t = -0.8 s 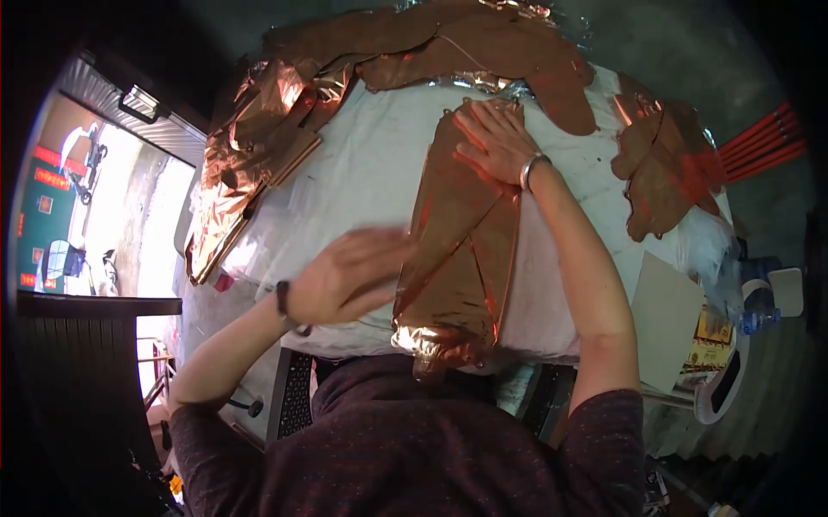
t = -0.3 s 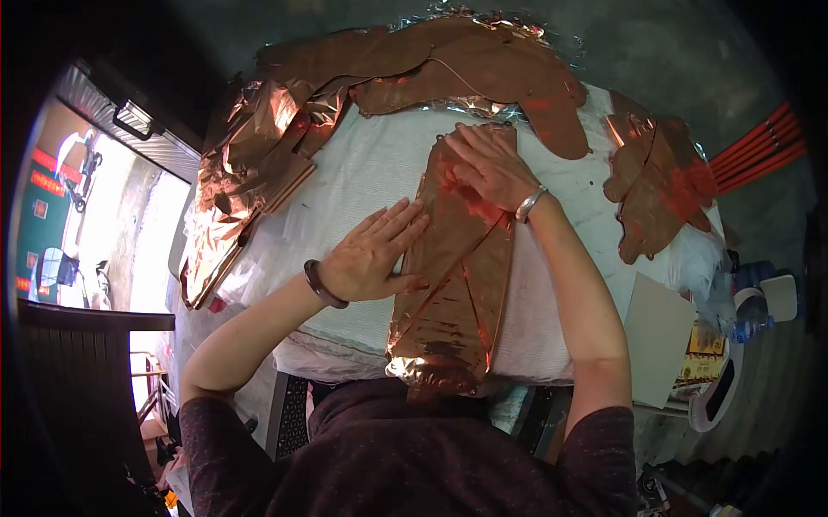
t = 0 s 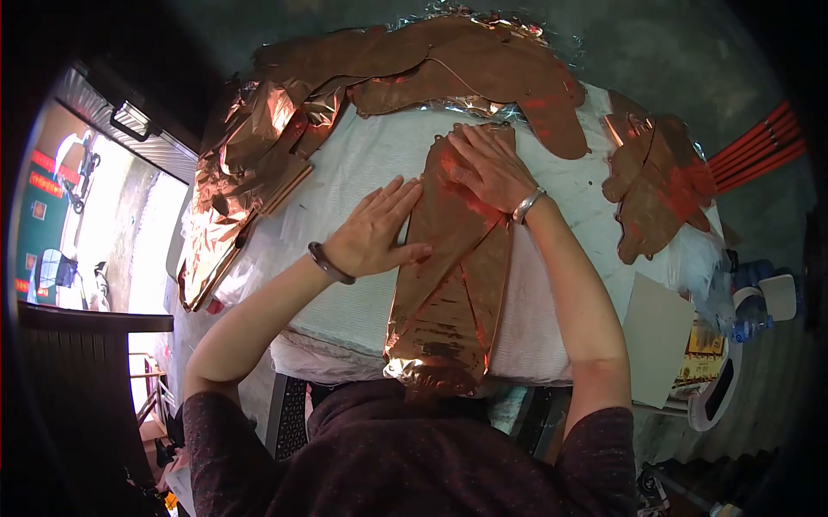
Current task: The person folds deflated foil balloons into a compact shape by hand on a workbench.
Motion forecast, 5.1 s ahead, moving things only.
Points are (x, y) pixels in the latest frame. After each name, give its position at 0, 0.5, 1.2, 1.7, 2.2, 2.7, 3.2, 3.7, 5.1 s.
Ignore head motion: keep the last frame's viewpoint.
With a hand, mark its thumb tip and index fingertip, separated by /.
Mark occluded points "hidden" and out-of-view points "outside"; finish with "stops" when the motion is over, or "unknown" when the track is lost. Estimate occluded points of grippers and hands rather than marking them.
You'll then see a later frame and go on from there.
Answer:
left hand: (424, 251)/(415, 183) (428, 251)/(424, 187) (367, 339)/(395, 315) (439, 261)/(453, 210) (447, 244)/(453, 189) (467, 248)/(495, 201) (468, 247)/(493, 204) (468, 249)/(495, 204) (453, 259)/(483, 208)
right hand: (452, 170)/(454, 134) (444, 174)/(437, 140) unknown

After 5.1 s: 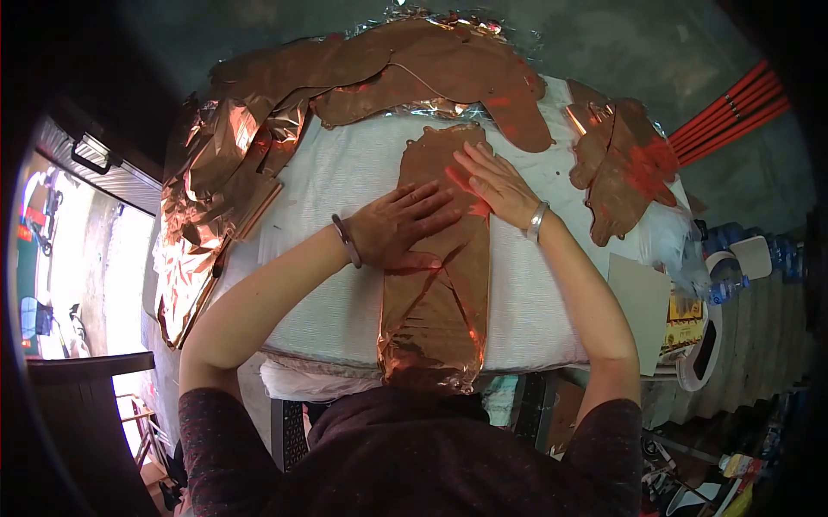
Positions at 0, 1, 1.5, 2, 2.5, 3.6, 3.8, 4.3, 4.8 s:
copper foil balloon: (437, 256) (437, 267) (439, 265) (440, 259) (437, 252) (445, 205) (444, 213) (441, 212) (436, 212)
left hand: (435, 263)/(459, 210) (386, 400)/(421, 354) (401, 322)/(422, 292) (389, 268)/(424, 227) (386, 263)/(426, 236) (402, 227)/(406, 238) (404, 227)/(406, 241) (405, 228)/(402, 245) (389, 232)/(392, 244)

